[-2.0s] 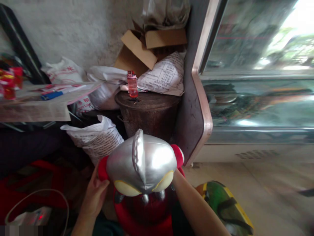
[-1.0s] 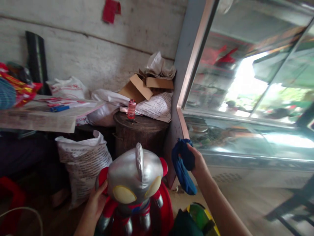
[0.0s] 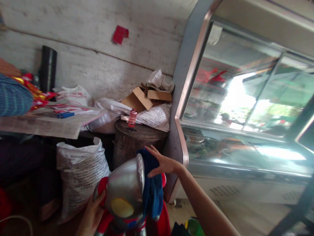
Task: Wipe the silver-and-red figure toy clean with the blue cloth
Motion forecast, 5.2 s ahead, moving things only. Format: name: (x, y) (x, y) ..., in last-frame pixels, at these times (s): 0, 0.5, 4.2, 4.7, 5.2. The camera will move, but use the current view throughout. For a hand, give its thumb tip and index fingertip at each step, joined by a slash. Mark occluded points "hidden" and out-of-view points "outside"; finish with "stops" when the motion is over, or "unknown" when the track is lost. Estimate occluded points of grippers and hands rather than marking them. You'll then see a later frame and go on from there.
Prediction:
silver-and-red figure toy: (127, 194) (126, 196) (125, 188) (121, 191) (121, 189)
blue cloth: (153, 184) (152, 186) hidden (161, 217) (147, 224)
left hand: (108, 191)/(106, 185) (107, 192)/(106, 187) (98, 189)/(102, 184) (93, 189)/(98, 185) (96, 188)/(101, 185)
right hand: (148, 180)/(145, 146) (144, 178)/(142, 162) unknown

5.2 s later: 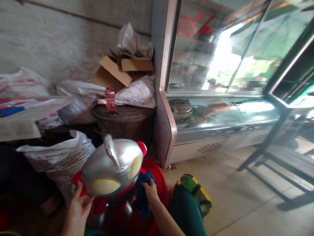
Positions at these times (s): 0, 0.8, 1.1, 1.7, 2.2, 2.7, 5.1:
blue cloth: (144, 193) (143, 186) (145, 182) (144, 155) (134, 153) (131, 147) (99, 212)
right hand: (143, 176)/(144, 177) (146, 171)/(144, 169) (144, 167)/(144, 163) (142, 152)/(142, 151) (133, 156)/(133, 154) (124, 153)/(123, 151) (93, 235)/(97, 219)

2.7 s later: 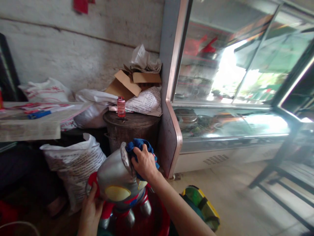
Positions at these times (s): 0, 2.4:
blue cloth: (140, 152) (105, 215)
right hand: (133, 157)/(133, 155) outside/(103, 223)

